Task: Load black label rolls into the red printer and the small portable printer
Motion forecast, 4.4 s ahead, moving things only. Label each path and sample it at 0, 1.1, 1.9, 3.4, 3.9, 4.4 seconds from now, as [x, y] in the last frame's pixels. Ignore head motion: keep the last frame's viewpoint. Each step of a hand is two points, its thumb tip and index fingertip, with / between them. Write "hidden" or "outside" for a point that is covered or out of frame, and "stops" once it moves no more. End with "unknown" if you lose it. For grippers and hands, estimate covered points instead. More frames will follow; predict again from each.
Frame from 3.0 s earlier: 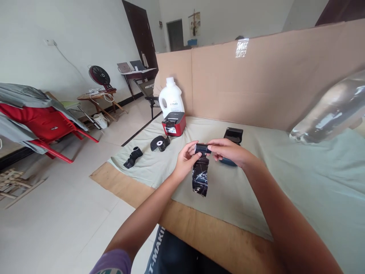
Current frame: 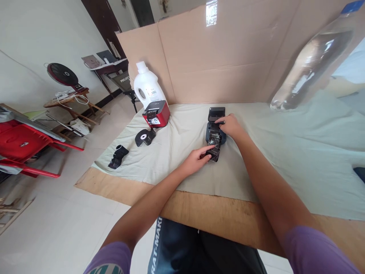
small dark blue portable printer: [216, 129] [216, 132] [215, 133] [230, 129] [310, 115] [314, 118]
black label roll with marbled strip: [215, 131] [214, 146] [215, 146] [240, 148] [323, 137] [324, 137]
left hand: [211, 156]/[215, 146] [212, 157]/[214, 148] [213, 159]/[216, 149] [232, 124]/[225, 125] [311, 116]/[296, 113] [316, 117]/[300, 112]
right hand: [220, 125]/[214, 123] [221, 124]/[224, 122] [218, 128]/[217, 126] unknown

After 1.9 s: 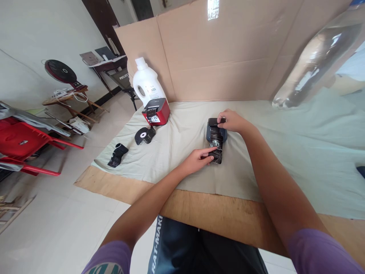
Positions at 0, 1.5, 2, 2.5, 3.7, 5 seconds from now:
red and black label printer: [156, 112] [156, 112] [156, 112] [156, 112] [160, 109] [219, 133]
small dark blue portable printer: [216, 132] [230, 127] [311, 113] [315, 117] [301, 115] [301, 115]
black label roll with marbled strip: [216, 145] [239, 147] [321, 137] [322, 138] [318, 132] [318, 132]
black label roll with long glossy strip: hidden hidden hidden hidden [159, 113] [220, 142]
left hand: [214, 158]/[217, 147] [233, 123]/[226, 123] [314, 114]/[298, 111] [319, 115]/[303, 110] [150, 106]/[153, 106] [210, 145]/[197, 126]

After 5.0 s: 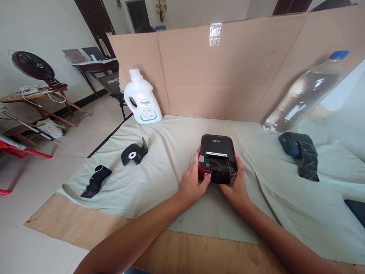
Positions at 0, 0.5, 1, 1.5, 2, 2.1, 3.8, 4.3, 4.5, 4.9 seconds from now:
black label roll with long glossy strip: [220, 172] [220, 172] [220, 172] [220, 172] [220, 172] [220, 172] [224, 164] [192, 139] [144, 127] [138, 137]
left hand: [209, 174]/[196, 150] [207, 176]/[202, 156] [208, 176]/[204, 159] [209, 176]/[202, 162] [207, 176]/[203, 159] [206, 176]/[203, 159] stops
right hand: [217, 177]/[236, 154] [218, 177]/[235, 155] [218, 178]/[230, 158] [218, 178]/[231, 158] [220, 178]/[231, 156] [220, 178]/[231, 156] [216, 154]/[213, 155] [190, 140]/[191, 131] [138, 129]/[140, 123] [138, 136]/[138, 133]

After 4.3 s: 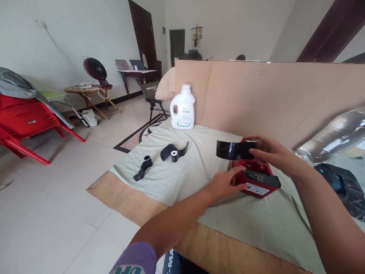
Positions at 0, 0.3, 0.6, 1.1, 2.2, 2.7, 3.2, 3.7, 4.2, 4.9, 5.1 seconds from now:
red and black label printer: [257, 177] [255, 174] [254, 171] [255, 169] [258, 172] [258, 171] [256, 178] [257, 172] [260, 173] stops
thick black label roll with white core: [175, 155] [175, 155] [175, 155] [175, 156] hidden [174, 152] [247, 148] [267, 167] [254, 166] [260, 171] [260, 171]
black label roll with long glossy strip: [244, 150] [193, 133] [174, 140] stops
right hand: [247, 150]/[243, 143] [192, 133]/[193, 129] [177, 139]/[176, 136] [169, 151]/[171, 150] [174, 145]/[175, 146] [169, 155]/[170, 153] [245, 138]/[246, 143] [260, 162]/[262, 162] [251, 160]/[245, 160] [283, 149]/[276, 153] [280, 149]/[272, 150]

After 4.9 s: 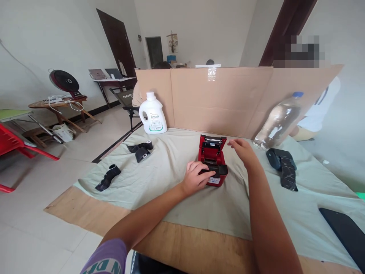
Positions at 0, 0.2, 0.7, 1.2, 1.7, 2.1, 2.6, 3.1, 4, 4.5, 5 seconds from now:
red and black label printer: [213, 163] [212, 163] [213, 165] [212, 165] [212, 165] [213, 164] [212, 165] [212, 166] [212, 167] [165, 136] [156, 135]
black label roll with long glossy strip: [145, 146] [145, 146] [145, 146] [145, 146] [145, 146] [145, 146] [136, 147] [145, 141] [137, 167] stops
left hand: [208, 175]/[214, 174] [209, 175]/[215, 174] [205, 172]/[205, 159] [205, 172]/[203, 160] [205, 172]/[203, 161] [206, 173]/[203, 162] [158, 144]/[155, 137] [145, 142]/[146, 137] [200, 162]/[200, 153] [157, 132]/[160, 128] [149, 132]/[152, 129]
right hand: [227, 141]/[225, 144] [225, 140]/[222, 142] [224, 160]/[220, 151] [225, 160]/[221, 152] [224, 161]/[221, 153] [224, 161]/[222, 153] [225, 160]/[223, 155] [224, 160]/[222, 155] [219, 178]/[221, 161] unknown

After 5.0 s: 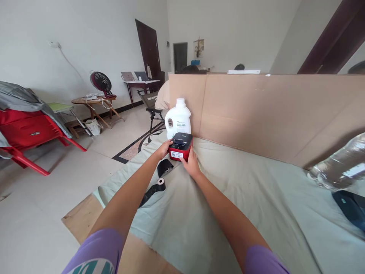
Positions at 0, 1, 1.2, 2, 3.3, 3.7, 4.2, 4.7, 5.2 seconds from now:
small dark blue portable printer: [350, 207] [363, 212] [360, 212] [245, 214] [250, 220] [252, 223] [252, 215] [252, 217] [259, 229]
black label roll with marbled strip: outside outside outside hidden [263, 256] [265, 259] [256, 227] [250, 214] [254, 204]
left hand: [174, 142]/[177, 139] [253, 254]/[262, 235] [253, 256]/[262, 236] [232, 209]/[235, 196] [221, 216]/[235, 209] [237, 218]/[238, 207] [241, 223]/[237, 205] [242, 224]/[237, 206] [229, 204]/[228, 193]
right hand: [182, 158]/[191, 146] [354, 214]/outside [344, 214]/outside [231, 218]/[259, 199] [272, 229]/[261, 216] [275, 231]/[261, 211] [266, 206]/[256, 195] [251, 214]/[247, 205] [260, 203]/[256, 197]

